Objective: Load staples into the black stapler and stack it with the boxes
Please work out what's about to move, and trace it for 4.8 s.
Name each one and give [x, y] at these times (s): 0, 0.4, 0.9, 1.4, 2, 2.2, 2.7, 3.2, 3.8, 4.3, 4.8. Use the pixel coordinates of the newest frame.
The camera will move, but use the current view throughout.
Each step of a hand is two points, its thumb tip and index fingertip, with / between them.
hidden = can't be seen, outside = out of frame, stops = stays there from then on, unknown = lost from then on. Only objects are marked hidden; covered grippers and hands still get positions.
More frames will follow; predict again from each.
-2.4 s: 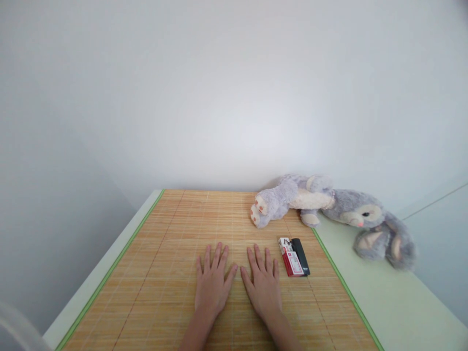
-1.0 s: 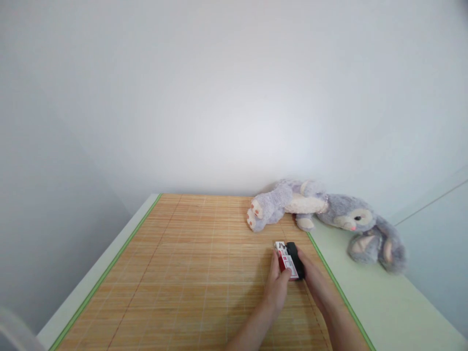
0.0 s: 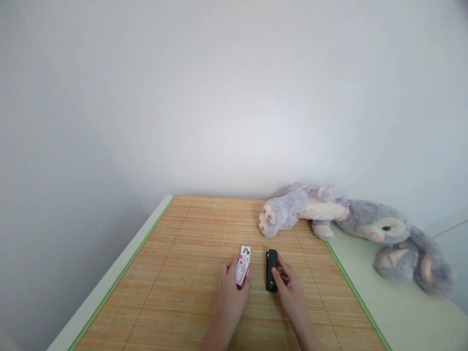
black stapler: [271, 270] [271, 271] [271, 270] [273, 268] [245, 273] [247, 271] [259, 274] stops
larger red and grey staple box: [241, 281] [242, 278] [242, 278] [245, 277] [250, 318] [250, 318] [250, 318] [248, 303] [246, 302] [239, 302] [235, 302]
small red and white staple box: [242, 270] [222, 256] [216, 277] [209, 271] stops
left hand: [243, 278]/[239, 258] [223, 258]/[222, 249] [216, 278]/[217, 266] [247, 278]/[247, 259] [245, 314]/[243, 280] [245, 314]/[241, 278] [245, 329]/[239, 287] [243, 316]/[243, 295] [239, 316]/[236, 282] [240, 316]/[236, 280] [233, 313]/[234, 297]
right hand: [275, 269]/[277, 255] [275, 270]/[276, 256] [275, 270]/[275, 257] [273, 276]/[276, 263] [247, 281]/[240, 272] [256, 274]/[252, 263] [287, 286]/[287, 278] [260, 307]/[262, 303] [256, 295]/[253, 278] [236, 273]/[237, 275] [241, 307]/[236, 308]

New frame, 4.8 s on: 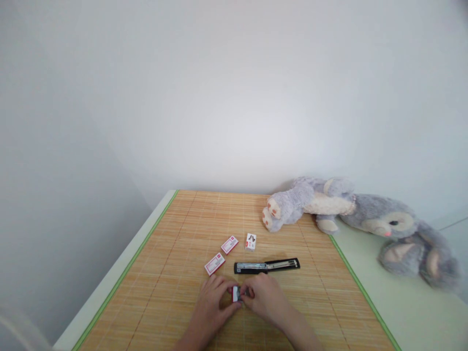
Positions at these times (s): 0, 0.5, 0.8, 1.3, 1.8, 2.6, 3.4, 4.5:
black stapler: [265, 266] [265, 266] [265, 266] [265, 266] [266, 266] [247, 263] [268, 262] [254, 264]
larger red and grey staple box: [241, 293] [241, 294] [244, 294] [250, 295] [251, 294] [251, 294] [223, 271] [229, 266]
small white box with stapler picture: [250, 241] [250, 241] [250, 241] [250, 241] [250, 241] [250, 241] [250, 241] [236, 250]
left hand: [239, 304]/[239, 289] [239, 304]/[239, 290] [239, 304]/[239, 289] [246, 305]/[246, 289] [258, 305]/[253, 272] [260, 308]/[253, 278] [226, 272]/[224, 249] [232, 266]/[231, 248]
right hand: [246, 299]/[242, 299] [247, 298]/[242, 297] [251, 293]/[247, 292] [257, 306]/[252, 295] [288, 275]/[286, 251] [250, 269]/[253, 265] [269, 265]/[271, 260] [240, 255]/[236, 247]

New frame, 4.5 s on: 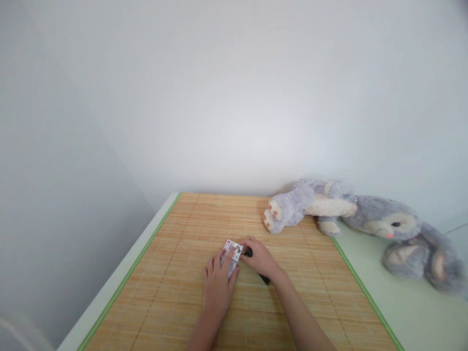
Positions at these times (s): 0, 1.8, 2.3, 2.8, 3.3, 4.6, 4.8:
black stapler: [256, 266] [219, 260] [227, 255] [220, 244] [209, 249] [204, 254] [204, 254]
larger red and grey staple box: [231, 267] [209, 261] [207, 259] [206, 256] [201, 260] [195, 260] [195, 259]
small white box with stapler picture: [238, 251] [213, 239] [210, 239] [207, 238] [201, 241] stops
small red and white staple box: [228, 247] [196, 243] [195, 243] [195, 241] [192, 242] [193, 239] [193, 237]
left hand: [234, 268]/[233, 249] [211, 256]/[213, 242] [210, 255]/[208, 243] [206, 253]/[206, 241] [197, 254]/[197, 239] [196, 250]/[199, 238] [195, 249]/[198, 238]
right hand: [243, 257]/[238, 249] [219, 283]/[220, 247] [226, 274]/[229, 238] [224, 265]/[220, 231] [209, 267]/[206, 244] [204, 273]/[208, 250] [204, 273]/[208, 250]

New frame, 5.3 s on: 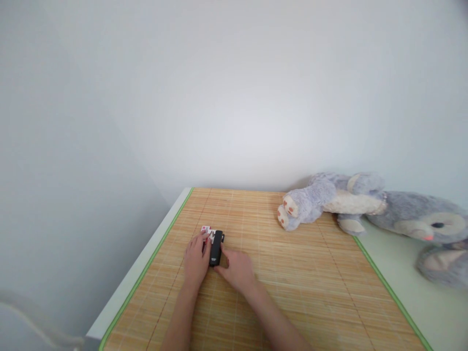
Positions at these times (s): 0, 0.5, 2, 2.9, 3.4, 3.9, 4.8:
left hand: [209, 242]/[211, 236] [204, 242]/[206, 232] [260, 277]/[258, 252] stops
right hand: [217, 267]/[221, 245] [225, 268]/[231, 240] unknown

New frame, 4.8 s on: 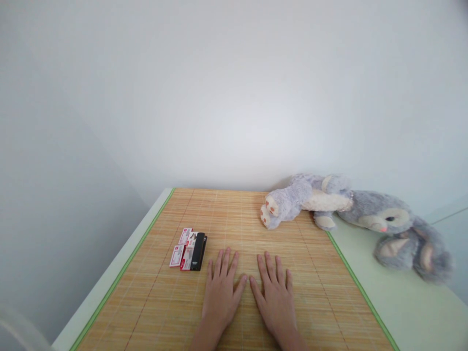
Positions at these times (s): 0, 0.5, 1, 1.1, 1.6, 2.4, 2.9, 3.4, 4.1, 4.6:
black stapler: [198, 252] [198, 252] [200, 246] [207, 245] [237, 249] [253, 250] stops
larger red and grey staple box: [186, 258] [186, 258] [186, 258] [186, 258] [186, 258] [186, 258] [232, 283] [248, 281] [240, 280] [250, 278]
left hand: [241, 276]/[240, 253] [240, 276]/[239, 254] [245, 298]/[250, 277] [243, 308]/[252, 291] [237, 276]/[236, 256] [219, 272]/[231, 253] [227, 291]/[235, 277] [237, 291]/[237, 276] [233, 290]/[233, 274] [233, 289]/[232, 274]
right hand: [254, 280]/[260, 257] [254, 277]/[261, 257] [197, 256]/[203, 240] [211, 253]/[210, 243] [240, 255]/[233, 248] [280, 259]/[279, 244] [260, 287]/[255, 288] [262, 294]/[256, 275] [246, 276]/[243, 279] [266, 277]/[264, 275]

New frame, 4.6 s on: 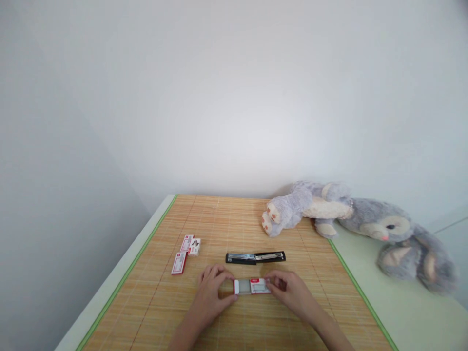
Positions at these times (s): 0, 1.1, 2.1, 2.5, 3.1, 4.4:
black stapler: [254, 257] [264, 268] [265, 270] [251, 271] [253, 266] [255, 273]
left hand: [235, 298]/[235, 282] [243, 281]/[243, 270] [241, 281]/[242, 270] [245, 282]/[247, 271] [249, 291]/[248, 282] [197, 258]/[192, 250]
right hand: [269, 285]/[266, 283] [252, 272]/[249, 272] [292, 273]/[284, 262] [260, 274]/[257, 270] [256, 273]/[253, 264] [258, 269]/[256, 270]

